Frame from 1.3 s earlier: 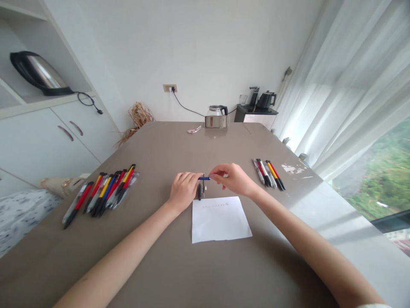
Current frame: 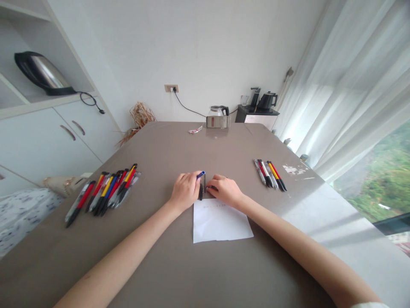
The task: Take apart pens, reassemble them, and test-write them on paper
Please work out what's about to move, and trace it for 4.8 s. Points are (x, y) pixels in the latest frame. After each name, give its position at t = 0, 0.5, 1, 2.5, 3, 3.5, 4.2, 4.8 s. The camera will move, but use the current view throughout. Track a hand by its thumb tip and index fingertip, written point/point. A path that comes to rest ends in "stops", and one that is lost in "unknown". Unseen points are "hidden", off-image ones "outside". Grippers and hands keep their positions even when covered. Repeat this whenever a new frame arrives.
thin ink refill: (205, 183) (205, 183) (205, 183) hidden (208, 161) (207, 160) (201, 167) (202, 170)
left hand: (199, 181)/(202, 174) (200, 182)/(203, 177) (201, 182)/(203, 178) (198, 180)/(200, 178) (201, 180)/(198, 181) (197, 178)/(195, 180) (196, 178)/(196, 172) (197, 178)/(195, 179)
right hand: (210, 188)/(209, 189) (214, 172)/(208, 172) (211, 175)/(205, 173) (214, 181)/(211, 177) (216, 155)/(214, 155) (215, 155)/(213, 154) (206, 185)/(204, 180) (205, 188)/(204, 186)

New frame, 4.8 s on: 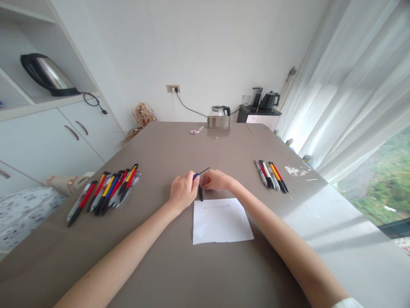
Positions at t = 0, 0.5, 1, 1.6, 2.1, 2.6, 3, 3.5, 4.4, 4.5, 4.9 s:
black pen grip section: (201, 193) (201, 193) (201, 193) (201, 193) (201, 193) (201, 193) (201, 193) (201, 193) (219, 150) (218, 150) (213, 154)
small metal spring: hidden (209, 176) (213, 165) (213, 165) (212, 165) (212, 164) (209, 167) (204, 162) stops
right hand: (206, 189)/(205, 187) (212, 173)/(214, 174) (217, 162)/(220, 163) (215, 164)/(218, 164) (215, 163)/(218, 163) (214, 164)/(217, 162) (212, 167)/(214, 163) (205, 175)/(206, 171) (223, 149)/(220, 152) (222, 149)/(219, 151) (217, 152)/(214, 155)

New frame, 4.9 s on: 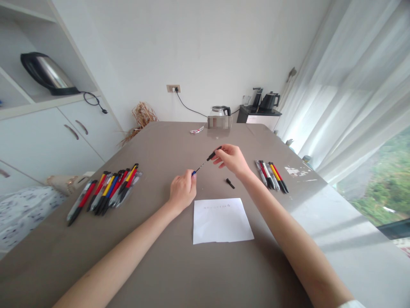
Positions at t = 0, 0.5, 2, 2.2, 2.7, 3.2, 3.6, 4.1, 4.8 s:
black pen grip section: (213, 154) (213, 154) (201, 174) stops
right hand: (218, 152)/(215, 155) (218, 153)/(215, 155) (203, 169)/(210, 180) (203, 166)/(212, 183) (212, 174)/(209, 171) (208, 169)/(216, 180) (211, 176)/(210, 175) (209, 175)/(209, 172) (209, 175)/(208, 175)

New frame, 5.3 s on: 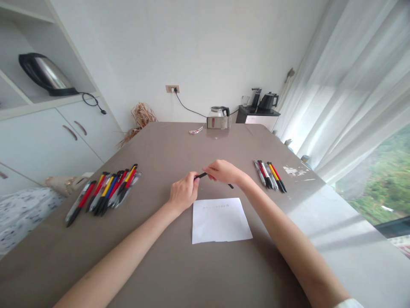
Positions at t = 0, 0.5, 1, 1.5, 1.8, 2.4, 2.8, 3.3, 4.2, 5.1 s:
blue pen barrel: (195, 178) (197, 178) (197, 178) (195, 172) (197, 168) stops
black pen grip section: (202, 175) (205, 173) (208, 174) (183, 169) (178, 171) stops
black pen clip cap: (230, 186) (230, 186) (230, 186) (224, 182) (210, 165) (207, 164) (208, 162) (207, 164) stops
left hand: (198, 180)/(197, 176) (197, 181)/(200, 176) (199, 181)/(201, 176) (193, 174)/(193, 170) (191, 172)/(191, 167) stops
right hand: (206, 169)/(212, 181) (211, 174)/(210, 175) (214, 178)/(216, 178) (223, 180)/(222, 180) (212, 163)/(212, 163) (211, 164)/(210, 166) (213, 162)/(211, 165) (211, 164)/(211, 166) stops

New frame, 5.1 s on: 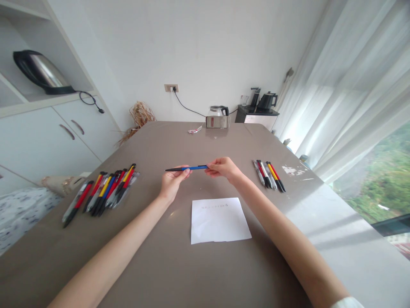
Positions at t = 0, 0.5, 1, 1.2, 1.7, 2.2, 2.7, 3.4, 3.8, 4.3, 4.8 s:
blue pen barrel: (196, 168) (195, 168) (193, 167) (193, 167) (193, 167) (193, 166) (194, 172) (238, 182) (257, 192) (255, 185) (254, 185)
black pen grip section: (174, 169) (174, 170) (172, 169) (171, 169) (171, 168) (173, 169) (174, 172) (220, 179) (227, 184) (238, 198) (237, 199)
black pen clip cap: (204, 166) (203, 165) (201, 166) (201, 166) (201, 164) (201, 165) (210, 170) (244, 185) (268, 195) (269, 174) (264, 174)
left hand: (189, 172)/(188, 167) (188, 171)/(187, 167) (186, 170)/(186, 167) (186, 170)/(185, 167) (185, 169)/(185, 166) (187, 170)/(186, 167) (193, 173)/(198, 170) (255, 279)/(252, 241) (251, 275)/(251, 240) unknown
right hand: (208, 165)/(208, 167) (206, 165)/(208, 165) (204, 167)/(205, 166) (204, 167)/(205, 166) (205, 164)/(206, 165) (204, 163)/(205, 164) (198, 164)/(198, 167) (245, 174)/(237, 178) (232, 186)/(229, 183) (229, 192)/(238, 199) (228, 194)/(237, 200)

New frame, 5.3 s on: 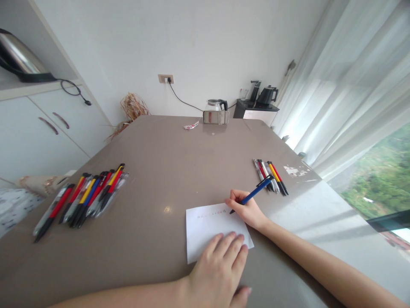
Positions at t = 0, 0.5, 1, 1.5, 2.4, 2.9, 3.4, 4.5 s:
blue pen barrel: (256, 191) (256, 191) (256, 192) (256, 191) (256, 191) (256, 192) (262, 199) (254, 191)
black pen clip cap: (268, 179) (268, 179) (268, 180) (267, 180) (267, 179) (267, 180) (279, 198) (265, 184)

